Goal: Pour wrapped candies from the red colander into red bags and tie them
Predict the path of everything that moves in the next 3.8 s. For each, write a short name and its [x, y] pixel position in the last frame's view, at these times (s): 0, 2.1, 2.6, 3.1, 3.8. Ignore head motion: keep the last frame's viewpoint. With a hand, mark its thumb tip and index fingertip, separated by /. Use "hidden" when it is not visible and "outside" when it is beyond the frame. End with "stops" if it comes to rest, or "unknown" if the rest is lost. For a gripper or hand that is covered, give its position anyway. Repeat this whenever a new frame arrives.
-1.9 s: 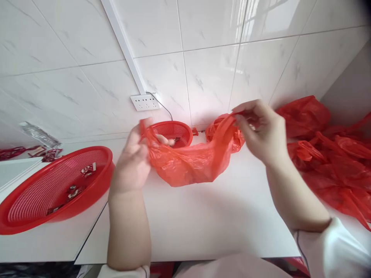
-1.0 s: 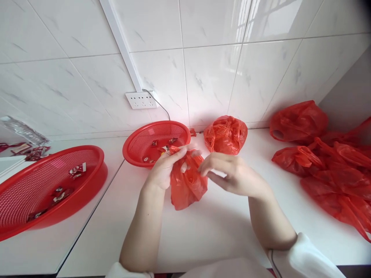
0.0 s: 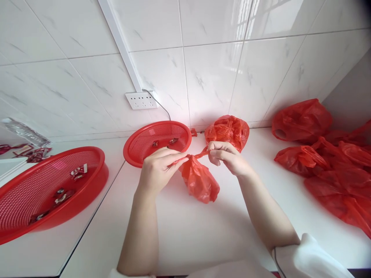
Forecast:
red plastic bag with handles: hidden hidden hidden [245, 114] [163, 143]
left hand: [184, 160]/[188, 158] [160, 164]/[159, 161] [168, 165]/[165, 164] [192, 165]/[191, 159] [144, 139]/[149, 136]

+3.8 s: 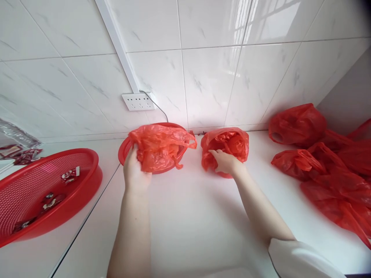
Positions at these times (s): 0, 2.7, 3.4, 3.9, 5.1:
red plastic bag with handles: [161, 147] [185, 196] [186, 194] [182, 195] [185, 198]
red plastic colander: [152, 147] [152, 147] [152, 147] [152, 147] [166, 131]
left hand: [140, 142]/[146, 139] [168, 195]/[177, 191] [174, 204]/[178, 181] [149, 165]/[159, 166] [171, 181]/[174, 176]
right hand: [217, 168]/[210, 154] [204, 193]/[203, 193] [208, 204]/[194, 174] [192, 184]/[189, 179] [189, 165]/[186, 161]

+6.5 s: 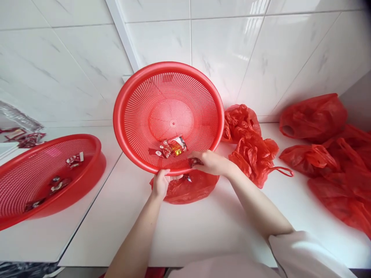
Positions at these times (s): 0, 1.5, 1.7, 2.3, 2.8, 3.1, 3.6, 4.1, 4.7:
red plastic colander: [169, 118] [175, 116] [172, 116] [167, 117] [159, 118] [175, 120] [177, 115] [136, 109] [200, 121]
red, white and yellow candy packet: [177, 146] [177, 146] [177, 146] [177, 146] [177, 146] [177, 146] [177, 146] [177, 146] [199, 147]
red wrapped candy: hidden [196, 146] [199, 144] [199, 148] [195, 182] stops
red wrapped candy with round logo: [156, 152] [156, 152] [156, 152] [156, 152] [156, 152] [156, 152] [188, 155] [188, 180] [188, 180]
left hand: [170, 169]/[172, 164] [178, 171]/[180, 162] [176, 170]/[179, 162] [173, 169]/[176, 163] [169, 167]/[172, 161] [181, 172]/[184, 163] [180, 172]/[183, 165] [164, 167]/[167, 161] [191, 180]/[197, 179]
right hand: [195, 165]/[187, 160] [195, 142]/[192, 138] [205, 132]/[188, 140] [196, 150]/[189, 139] [197, 173]/[191, 169] [189, 163]/[183, 156] [185, 162]/[181, 153] [189, 155]/[187, 158] [193, 153]/[199, 146]

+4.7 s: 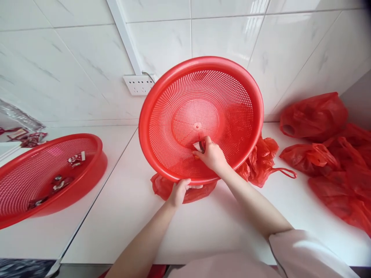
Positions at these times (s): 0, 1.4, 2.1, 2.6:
red plastic colander: [201, 120] [151, 110] [143, 109] [141, 113]
red, white and yellow candy packet: [199, 146] [199, 143] [198, 147] [188, 178]
left hand: [192, 179]/[197, 178] [165, 165]/[172, 160] [161, 164]/[168, 157] [160, 163]/[160, 155]
right hand: [193, 152]/[200, 146] [196, 145]/[194, 144] [192, 153]/[197, 153] [198, 153]/[195, 141]

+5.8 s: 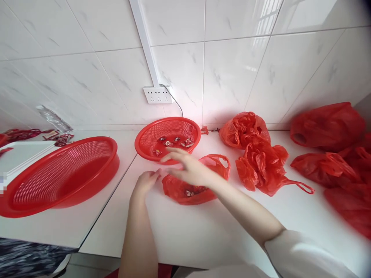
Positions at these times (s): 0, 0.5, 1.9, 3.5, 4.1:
red plastic bag with handles: [194, 185] [199, 180] [228, 183] [217, 173] [230, 160]
right hand: [166, 171]/[160, 166] [226, 162]/[227, 168] [233, 157]/[226, 140] [218, 150]/[218, 153] [281, 119]/[270, 146]

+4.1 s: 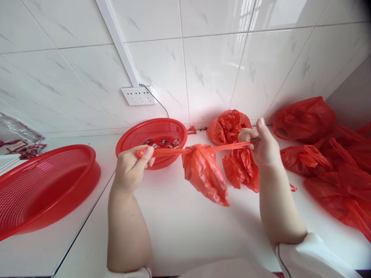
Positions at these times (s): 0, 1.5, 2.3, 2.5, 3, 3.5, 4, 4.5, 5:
red plastic bag with handles: [204, 171] [349, 154] [333, 164] stops
crumpled empty red plastic bag: [242, 168] [242, 168] [234, 163] [211, 153] [168, 144] [155, 143] [169, 145] [204, 138] [229, 120]
crumpled empty red plastic bag: hidden hidden hidden [227, 175] [209, 173] [207, 154] [205, 150] [205, 152] [205, 155]
left hand: [153, 148]/[149, 169] [175, 161]/[172, 168] [198, 172]/[194, 164] [211, 175]/[200, 147] [174, 145]/[163, 133] [161, 140]/[148, 127] [175, 144]/[168, 133] [182, 151]/[179, 156] [151, 149]/[149, 153]
right hand: [259, 120]/[251, 147] [352, 153]/[354, 148] [237, 147]/[234, 144] [227, 143]/[225, 140] [206, 158]/[206, 148] [201, 162]/[202, 156] [204, 147]/[202, 147] [232, 129]/[236, 138] [272, 120]/[271, 126]

